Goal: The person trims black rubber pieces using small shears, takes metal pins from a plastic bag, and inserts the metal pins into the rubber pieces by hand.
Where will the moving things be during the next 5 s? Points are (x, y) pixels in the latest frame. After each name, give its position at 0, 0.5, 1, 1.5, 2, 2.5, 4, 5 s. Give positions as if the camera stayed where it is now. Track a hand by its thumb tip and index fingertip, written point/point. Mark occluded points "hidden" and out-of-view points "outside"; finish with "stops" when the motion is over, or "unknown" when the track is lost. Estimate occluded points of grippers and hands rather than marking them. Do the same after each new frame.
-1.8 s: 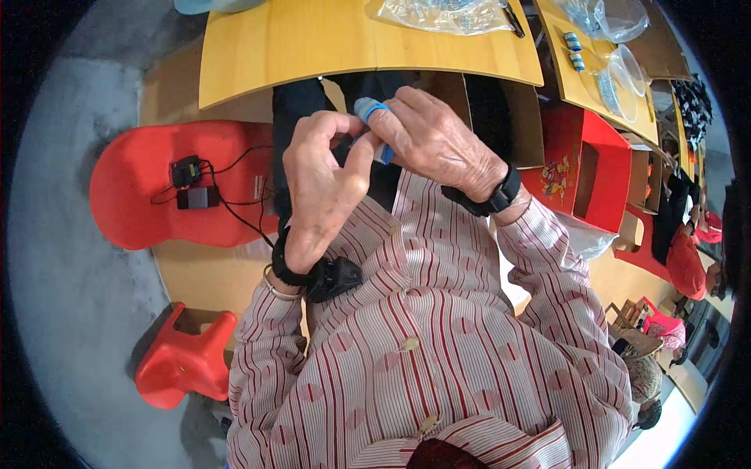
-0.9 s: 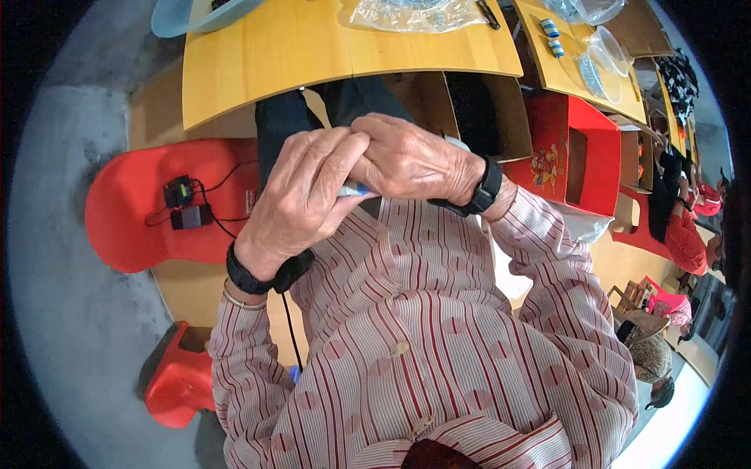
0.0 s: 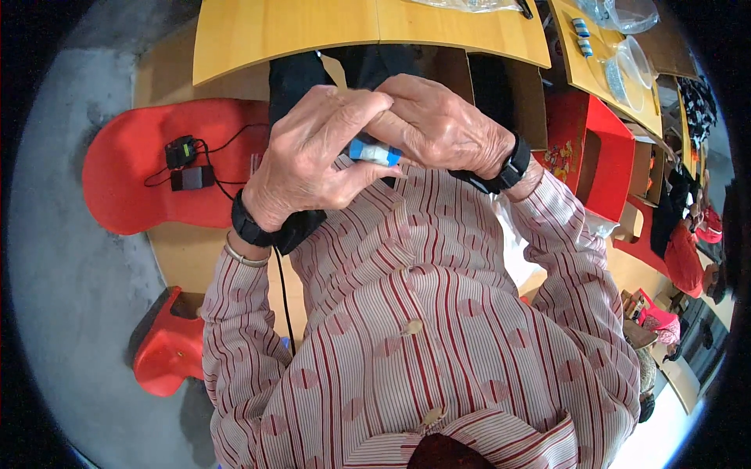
black rubber piece with round hole: (366, 138) (379, 110) (391, 98) (395, 106) (409, 92) hidden hidden hidden
left hand: (390, 174)/(387, 101) (387, 141)/(354, 73) (374, 127)/(370, 105) (374, 141)/(372, 125) (375, 140)/(377, 128) (348, 144)/(346, 133) outside outside
right hand: (383, 145)/(368, 118) (383, 126)/(389, 94) (387, 123)/(408, 94) (390, 121)/(413, 98) (411, 113)/(424, 93) (509, 115)/(514, 106) (471, 140)/(465, 123) (473, 17)/outside

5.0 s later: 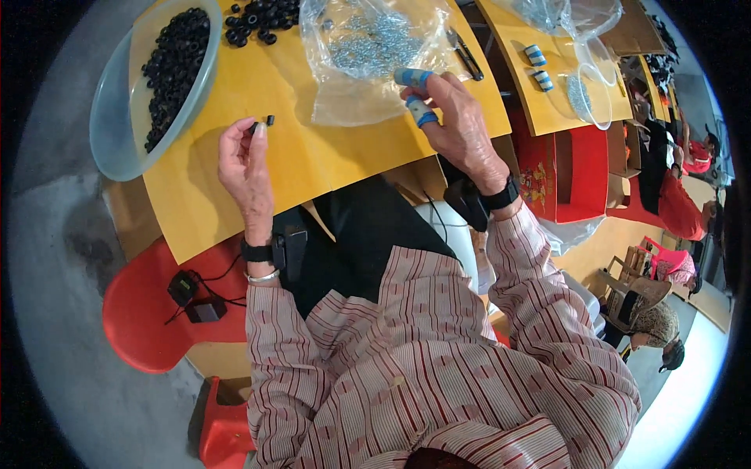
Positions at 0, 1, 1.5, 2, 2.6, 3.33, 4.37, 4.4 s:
black rubber piece with round hole: (253, 128) (264, 126) (263, 129) (257, 139) (285, 189) (301, 190) (282, 187) (281, 186)
small coiled metal pin: hidden hidden hidden hidden (309, 172) hidden (282, 185) (282, 185)
left hand: (259, 128)/(253, 120) (270, 127)/(265, 119) (270, 127)/(266, 118) (267, 143)/(254, 132) (299, 200)/(275, 177) (315, 200)/(291, 182) (293, 191)/(279, 180) (291, 191)/(278, 180)
right hand: (418, 105)/(409, 86) (382, 110)/(372, 91) (386, 98)/(385, 83) (369, 116)/(357, 84) (338, 159)/(305, 139) (333, 203)/(298, 181) (312, 110)/(289, 100) (307, 109)/(282, 99)

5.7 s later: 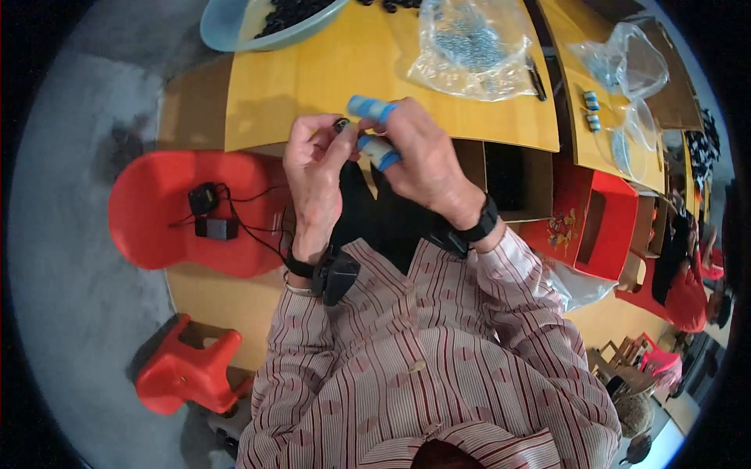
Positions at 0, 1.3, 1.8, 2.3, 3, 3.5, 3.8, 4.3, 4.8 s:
black rubber piece with round hole: (341, 124) (390, 176) (394, 176) (393, 178) (397, 188) (394, 181) (397, 180) (408, 186) (415, 195)
left hand: (351, 130)/(338, 121) (400, 191)/(387, 170) (404, 194)/(391, 172) (404, 194)/(392, 175) (404, 200)/(399, 185) (394, 191)/(391, 179) (394, 195)/(395, 184) (406, 202)/(408, 192) (410, 206)/(413, 197)
right hand: (380, 145)/(363, 109) (424, 168)/(415, 134) (426, 174)/(419, 154) (414, 180)/(404, 150) (409, 188)/(396, 154) (405, 197)/(397, 170) (414, 208)/(405, 159) (424, 201)/(405, 167) (417, 213)/(412, 177)

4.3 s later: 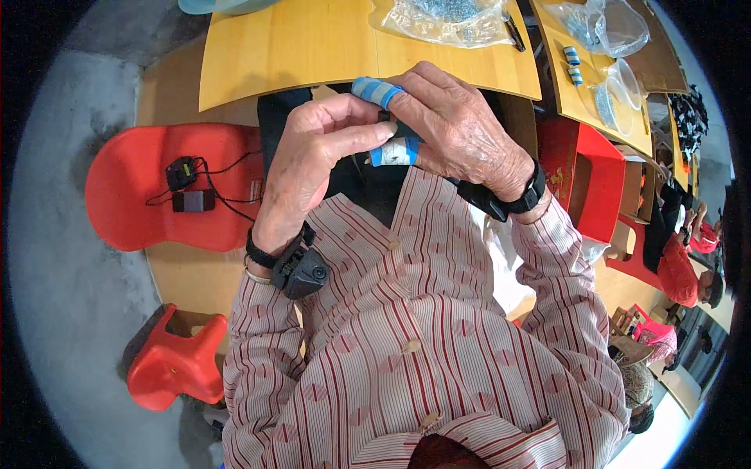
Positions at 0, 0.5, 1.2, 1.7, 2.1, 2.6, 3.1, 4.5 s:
black rubber piece with round hole: (386, 117) (394, 125) (394, 132) (400, 133) (398, 135) hidden hidden (407, 132)
left hand: (384, 131)/(387, 123) (389, 134)/(392, 129) (380, 130)/(387, 132) (394, 138)/(396, 130) (397, 149)/(388, 141) (395, 146)/(384, 136) (397, 143)/(387, 127) (403, 147)/(409, 136)
right hand: (405, 137)/(381, 95) (397, 149)/(390, 105) (399, 147)/(400, 106) (403, 146)/(410, 109) (407, 142)/(409, 114) (408, 142)/(414, 118) (412, 136)/(418, 121) (423, 133)/(406, 96)

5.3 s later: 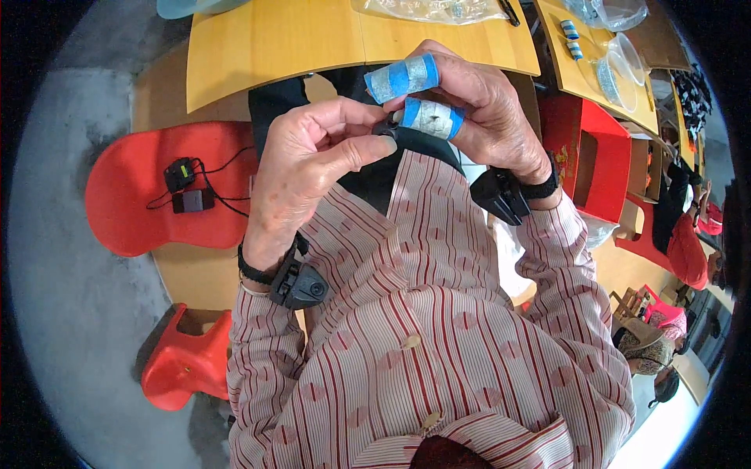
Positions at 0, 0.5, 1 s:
black rubber piece with round hole: (385, 130) (384, 124) (381, 109)
left hand: (382, 147)/(384, 122) (379, 135)/(389, 109) (373, 121)/(384, 109)
right hand: (409, 124)/(402, 93) (407, 123)/(397, 90) (406, 148)/(391, 68)

